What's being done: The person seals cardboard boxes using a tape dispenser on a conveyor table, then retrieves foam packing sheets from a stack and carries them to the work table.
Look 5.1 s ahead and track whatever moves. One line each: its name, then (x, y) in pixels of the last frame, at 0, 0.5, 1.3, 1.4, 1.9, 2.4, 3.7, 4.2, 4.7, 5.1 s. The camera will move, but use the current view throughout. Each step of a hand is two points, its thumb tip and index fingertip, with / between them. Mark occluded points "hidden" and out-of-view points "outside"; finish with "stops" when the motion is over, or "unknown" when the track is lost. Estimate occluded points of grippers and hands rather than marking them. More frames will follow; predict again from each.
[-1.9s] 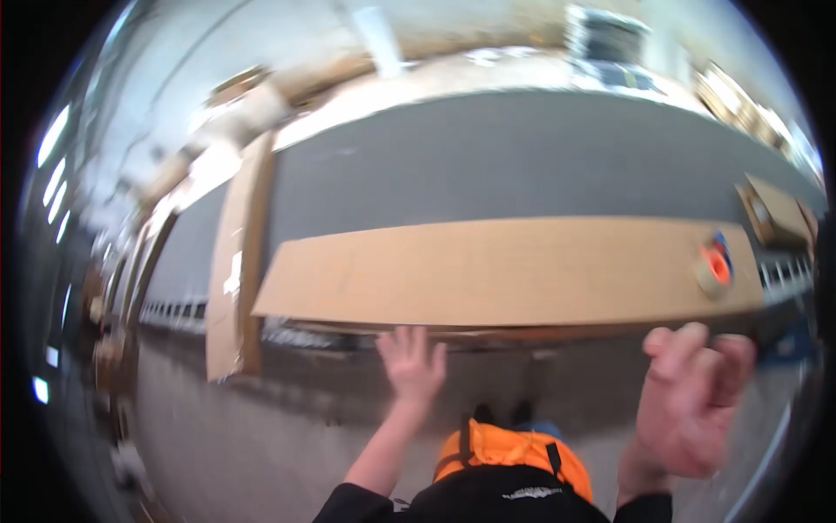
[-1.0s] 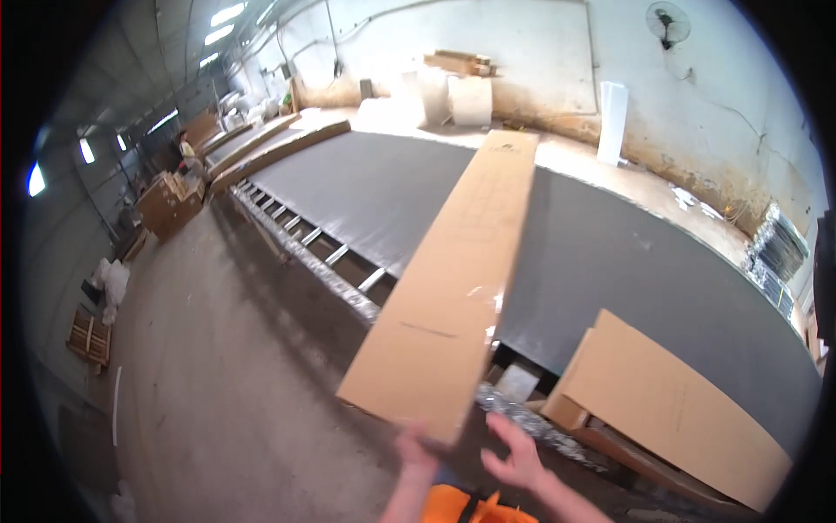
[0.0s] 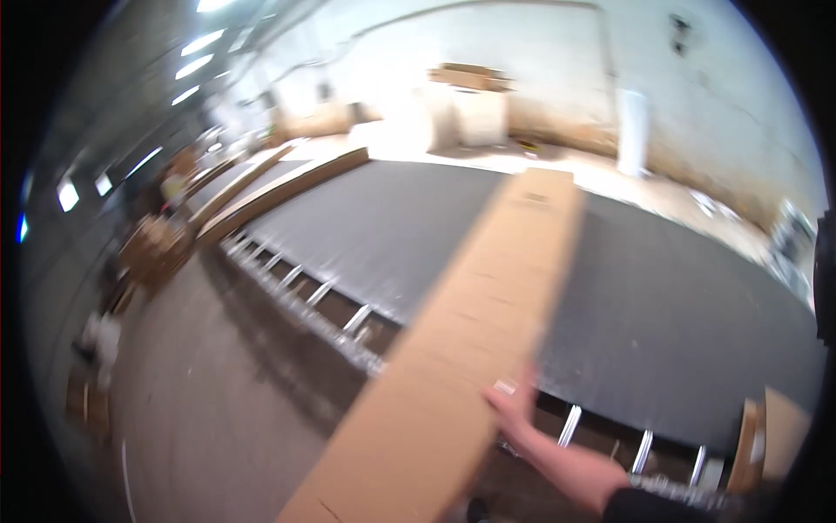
long sealed cardboard box: (470, 340) (360, 192) stops
long cardboard box with flaps: (773, 438) (773, 438) (781, 430) (780, 432) (760, 458) (755, 460) (757, 453) (771, 448) (755, 444) (777, 439)
left hand: outside (452, 431)/(426, 406) (735, 434)/(735, 420) (732, 455)/(731, 451) (694, 495)/(683, 491) (724, 491)/(720, 480) unknown
right hand: (486, 393)/(513, 366) (500, 497)/(499, 478) unknown

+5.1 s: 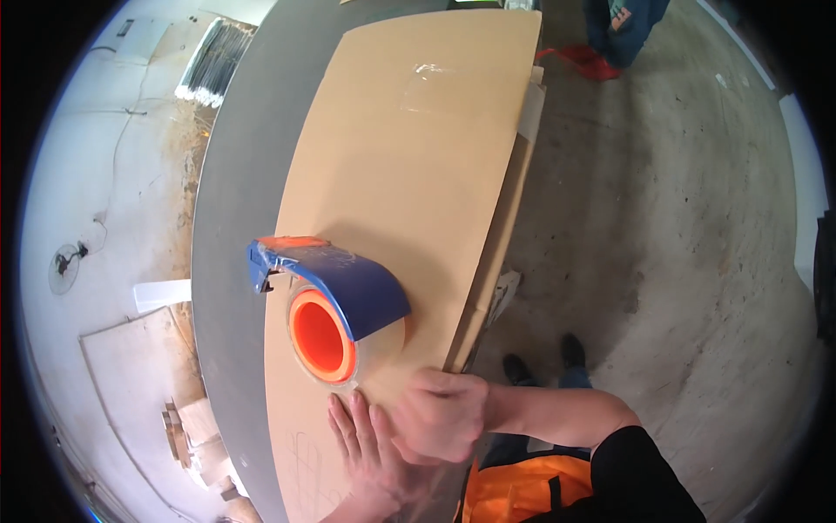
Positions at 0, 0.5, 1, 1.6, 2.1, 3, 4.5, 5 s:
long cardboard box with flaps: (333, 431) (324, 452) (313, 461) (328, 465) (327, 470) (336, 499) (311, 521) outside
blue and orange tape dispenser: (333, 311) (333, 311) (329, 324) (405, 430) (465, 423) outside outside outside
left hand: (436, 457)/(378, 405) (426, 466)/(394, 430) (420, 457)/(407, 428) (424, 457)/(411, 433) (415, 464)/(399, 442) outside/(378, 517) outside outside
right hand: (410, 428)/(418, 416) (459, 318)/(448, 294) (348, 316)/(348, 274) (451, 444)/(439, 404) (502, 445)/(494, 416) outside/(312, 514) outside outside

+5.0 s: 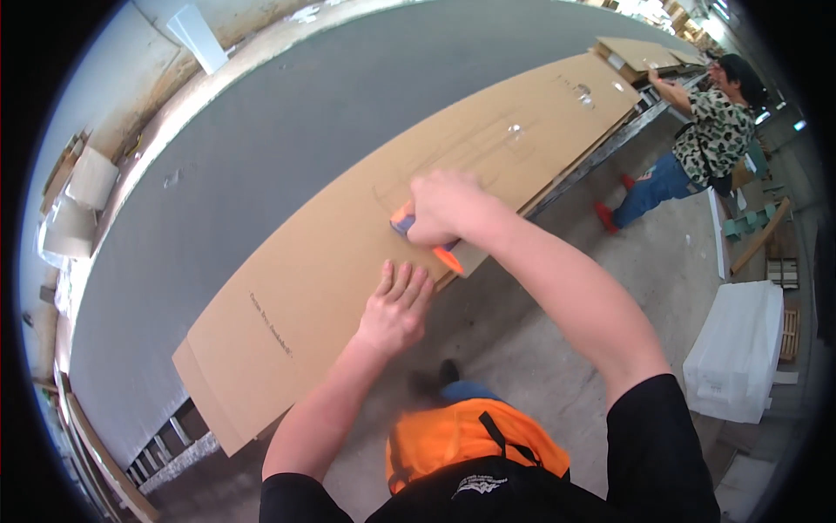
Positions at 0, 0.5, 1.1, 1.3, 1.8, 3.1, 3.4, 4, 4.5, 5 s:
long cardboard box with flaps: (444, 170) (427, 173) (429, 165) (420, 175) (399, 206) (403, 197) (399, 193) (394, 209) (384, 206) (367, 210)
blue and orange tape dispenser: (425, 238) (455, 286) (471, 394) (431, 416) (262, 411) (315, 459) (240, 373) (264, 380) (322, 403) (356, 439)
left hand: (419, 304)/(426, 278) (403, 309)/(410, 289) (304, 398)/(284, 354) (293, 405)/(274, 369) (275, 420)/(254, 395) (274, 420)/(240, 398) (273, 415)/(237, 398) (284, 400)/(250, 361) (296, 403)/(273, 359) (314, 379)/(278, 343)
right hand: (430, 222)/(418, 208) (467, 319)/(460, 300) (468, 408)/(470, 384) (434, 428)/(441, 395) (271, 428)/(258, 389) (324, 479)/(323, 465) (252, 389)/(236, 365) (268, 388)/(273, 369) (338, 435)/(329, 408) (377, 459)/(359, 440)

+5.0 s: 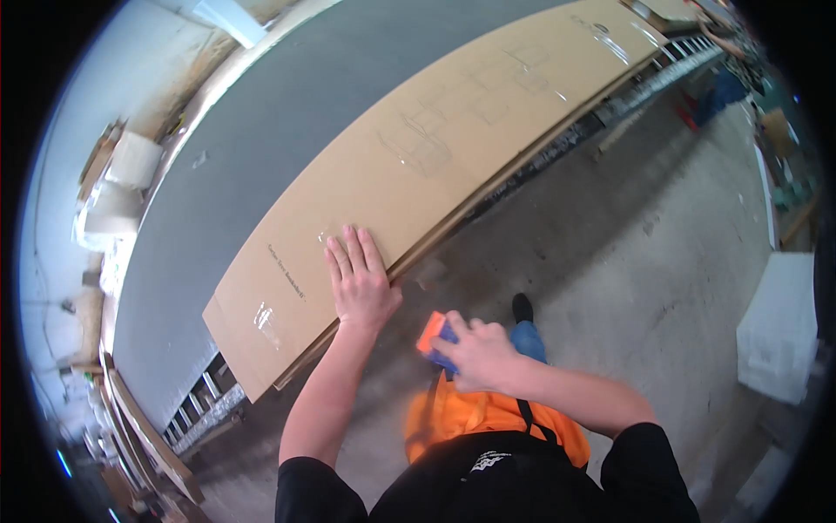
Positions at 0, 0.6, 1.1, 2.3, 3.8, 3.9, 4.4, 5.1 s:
long cardboard box with flaps: (444, 131) (436, 153) (436, 153) (448, 167) (436, 156) (418, 169) (407, 162) (379, 217)
blue and orange tape dispenser: (440, 344) (500, 309) (395, 270) (408, 277) (623, 93) (613, 97) (646, 66) (688, 85)
left hand: (395, 278)/(361, 230) (437, 304)/(448, 303) (260, 387)/(261, 387) (339, 339)/(300, 296) (525, 186)/(487, 125) (589, 135)/(556, 92) (600, 107)/(566, 63) (609, 75)/(592, 49)
right hand: (462, 369)/(444, 346) (533, 316)/(497, 332) (476, 248)/(423, 260) (416, 299)/(388, 292) (652, 89)/(634, 84) (643, 93)/(625, 86) (664, 69)/(657, 63) (692, 116)/(685, 116)

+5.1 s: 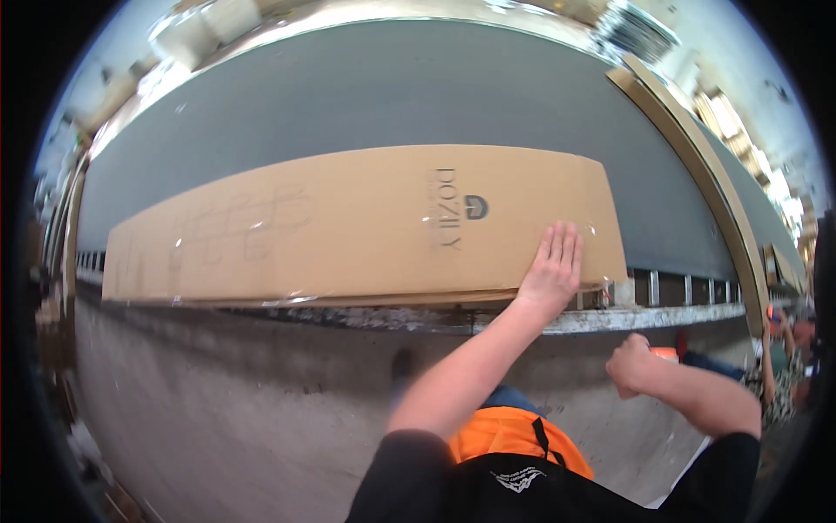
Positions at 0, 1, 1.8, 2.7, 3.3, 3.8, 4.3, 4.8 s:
long cardboard box with flaps: (313, 233) (181, 238) (250, 186) (290, 154) (163, 288) (153, 300) (164, 243) (177, 199)
blue and orange tape dispenser: (661, 356) (302, 243) (277, 182) (170, 336) (170, 336) (170, 336) (170, 336) (167, 303)
left hand: (567, 280)/(573, 239) (150, 275)/(124, 279) (172, 206)/(173, 213) (227, 408)/(233, 402) (254, 455)/(236, 424) (254, 430)/(237, 405) (254, 426)/(248, 392) (315, 396)/(310, 358)
right hand: (631, 387)/(627, 378) (513, 258)/(504, 243) (362, 219)/(389, 190) (463, 182)/(506, 178) (308, 444)/(336, 390) (321, 418)/(329, 400) (357, 392)/(333, 371) (223, 241)/(251, 241)

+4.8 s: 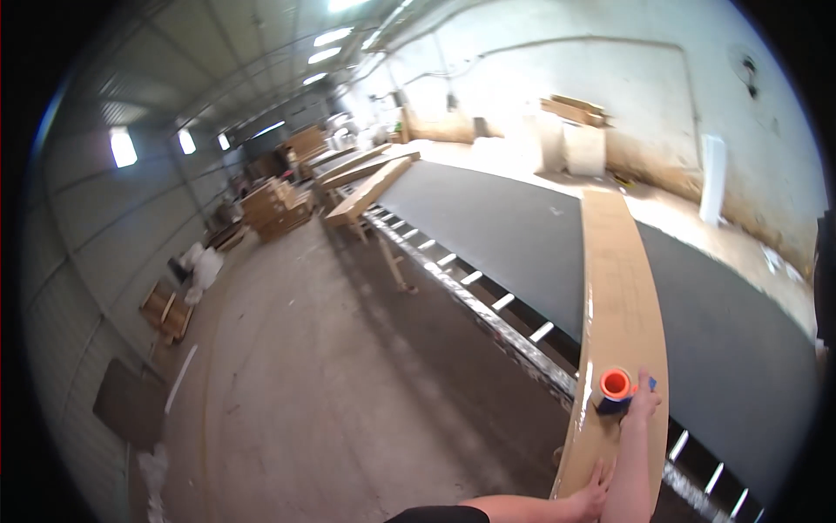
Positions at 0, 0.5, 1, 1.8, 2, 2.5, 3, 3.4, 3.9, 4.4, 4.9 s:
long cardboard box with flaps: (622, 314) (608, 300) (616, 330) (615, 332) (625, 338) (608, 333) (589, 330) (602, 331) (616, 357) (578, 373) (552, 402)
blue and orange tape dispenser: (620, 390) (627, 408) (667, 471) outside outside (580, 444) (544, 509) (629, 522) (519, 510) (464, 438) (491, 474)
left hand: (592, 519)/(620, 491) (595, 515)/(622, 485) (583, 502)/(615, 463) (603, 490)/(640, 450) (568, 492)/(604, 453) (547, 485)/(558, 426) (523, 471)/(553, 435) (515, 469)/(534, 431) (541, 502)/(585, 486) (607, 464)/(612, 458) (605, 456)/(612, 449)
right hand: (647, 378)/(651, 390) (634, 411)/(641, 390) (653, 475)/(656, 460) outside outside (587, 421)/(594, 415) (519, 491)/(523, 493) outside/(635, 502) (521, 519)/(540, 501) (457, 438)/(484, 442) (479, 473)/(505, 470)

